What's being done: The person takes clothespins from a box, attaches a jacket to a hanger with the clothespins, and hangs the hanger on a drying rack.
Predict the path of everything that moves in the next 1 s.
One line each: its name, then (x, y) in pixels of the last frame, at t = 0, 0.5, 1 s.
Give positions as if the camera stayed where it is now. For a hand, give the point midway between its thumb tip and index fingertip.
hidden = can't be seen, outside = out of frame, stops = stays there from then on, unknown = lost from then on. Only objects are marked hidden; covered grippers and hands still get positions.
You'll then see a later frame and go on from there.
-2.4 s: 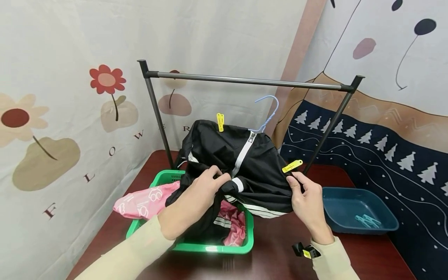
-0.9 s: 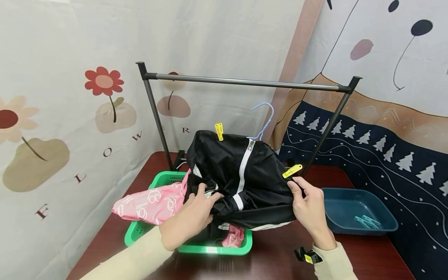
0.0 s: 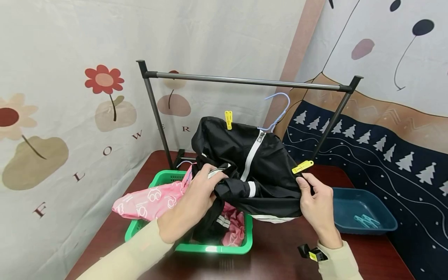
black jacket on a blue hanger with yellow clothespins: (247, 170) (252, 166) (256, 163)
left hand: (215, 185) (221, 177) (224, 166)

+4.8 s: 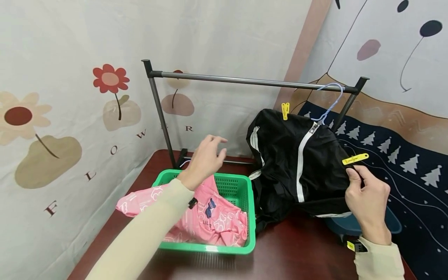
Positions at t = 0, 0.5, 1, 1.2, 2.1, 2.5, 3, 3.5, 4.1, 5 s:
black jacket on a blue hanger with yellow clothespins: (295, 166) (296, 167) (295, 169) (295, 169) (296, 166) (296, 158) (294, 155) (293, 157) (292, 159) (292, 162)
left hand: (220, 145) (171, 119) (153, 112) stops
right hand: (344, 168) (344, 170) (343, 172) (343, 172) (343, 168) (346, 157) (344, 148) (342, 147) (339, 150) (336, 156)

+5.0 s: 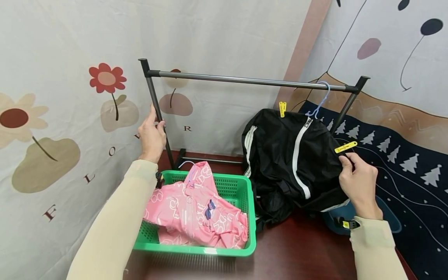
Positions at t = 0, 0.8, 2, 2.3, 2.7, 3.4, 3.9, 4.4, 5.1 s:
left hand: (151, 110) (151, 110) (150, 110) (150, 110) (151, 110) (152, 118) (162, 141) (168, 178) (163, 190)
right hand: (336, 156) (336, 156) (340, 158) (344, 162) (337, 172) (291, 187) (270, 192) (256, 194) (239, 199)

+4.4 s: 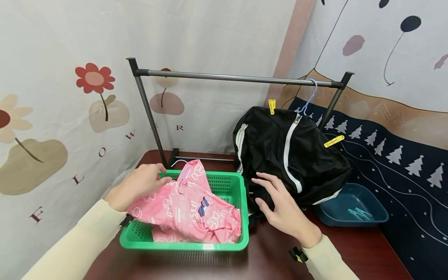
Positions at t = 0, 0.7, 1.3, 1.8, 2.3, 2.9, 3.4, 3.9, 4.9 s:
pink patterned jacket on a blue hanger: (186, 207) (186, 207) (187, 207) (187, 207) (187, 207) (188, 204) (190, 202) (194, 199) (198, 197)
left hand: (161, 178) (155, 190) (155, 188) (154, 186) (153, 184) (152, 176) (155, 168) (158, 163) (140, 170)
right hand: (248, 190) (232, 196) (224, 199) (219, 198) (216, 195) (219, 192) (225, 188) (234, 186) (243, 181)

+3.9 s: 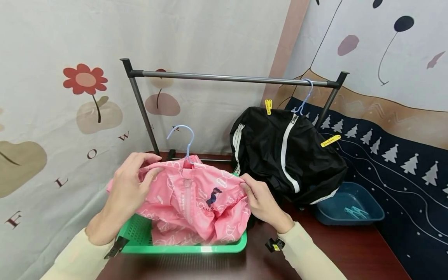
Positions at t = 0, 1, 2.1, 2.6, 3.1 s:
left hand: (153, 165) (135, 173) (138, 173) (135, 174) (134, 176)
right hand: (231, 187) (241, 182) (241, 186) (257, 189) (298, 188)

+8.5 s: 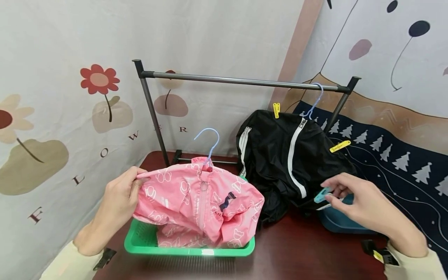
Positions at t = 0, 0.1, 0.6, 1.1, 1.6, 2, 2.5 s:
teal clothespin: (323, 195) (314, 194) (272, 182) (239, 171) (208, 164) (190, 161) (175, 160)
right hand: (319, 194) (309, 193) (268, 182) (231, 174) (201, 166) (183, 164) (167, 161)

